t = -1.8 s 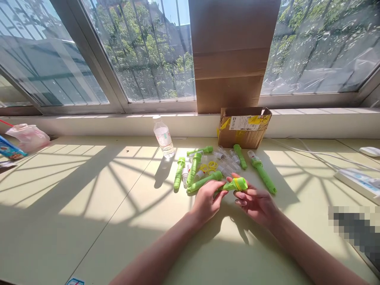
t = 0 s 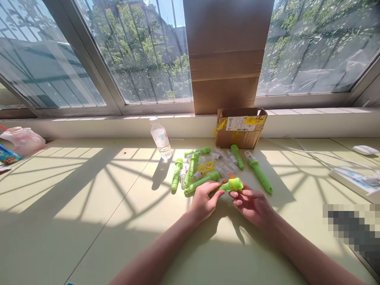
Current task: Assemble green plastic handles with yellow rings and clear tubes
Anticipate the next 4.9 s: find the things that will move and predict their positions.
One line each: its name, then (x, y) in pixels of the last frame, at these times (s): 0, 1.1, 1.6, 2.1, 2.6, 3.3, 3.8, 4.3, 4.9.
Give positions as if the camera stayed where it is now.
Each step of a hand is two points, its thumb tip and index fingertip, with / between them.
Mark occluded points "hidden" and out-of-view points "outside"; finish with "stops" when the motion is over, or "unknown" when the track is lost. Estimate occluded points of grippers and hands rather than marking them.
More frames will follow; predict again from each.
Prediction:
green plastic handle with yellow ring: (226, 187) (225, 186) (225, 186) (224, 188) (224, 188) (223, 194) (221, 190) (225, 204) (233, 201)
left hand: (224, 191)/(226, 185) (223, 189)/(225, 185) (223, 190)/(223, 186) (221, 192)/(220, 191) (220, 193)/(219, 193) (224, 190)/(218, 202) (226, 191)/(221, 199) (229, 194)/(228, 204) (228, 197)/(221, 209)
right hand: (241, 194)/(234, 175) (239, 193)/(234, 176) (239, 194)/(233, 176) (237, 194)/(232, 174) (236, 195)/(232, 174) (234, 184)/(228, 182) (234, 185)/(228, 179) (230, 187)/(226, 186) (238, 181)/(234, 187)

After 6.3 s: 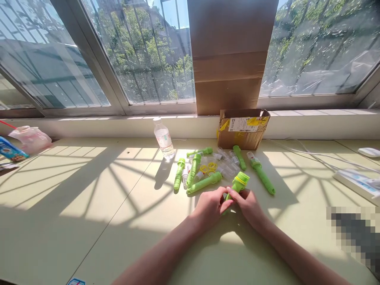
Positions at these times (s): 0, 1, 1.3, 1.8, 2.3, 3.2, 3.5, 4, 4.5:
green plastic handle with yellow ring: (234, 191) (230, 184) (229, 184) (230, 185) (230, 188) (239, 188) (241, 186) (238, 186) (236, 185)
left hand: (231, 201)/(229, 199) (232, 210)/(226, 210) (232, 209)/(227, 208) (229, 205)/(227, 205) (222, 195)/(217, 191) (214, 185)/(213, 190) (216, 187)/(213, 191) (210, 181)/(209, 187) (208, 179)/(208, 185)
right hand: (228, 189)/(229, 197) (235, 192)/(226, 181) (233, 191)/(224, 181) (234, 192)/(227, 180) (236, 197)/(228, 193) (248, 191)/(237, 181) (247, 190)/(237, 181) (243, 188)/(235, 181) (243, 189)/(235, 181)

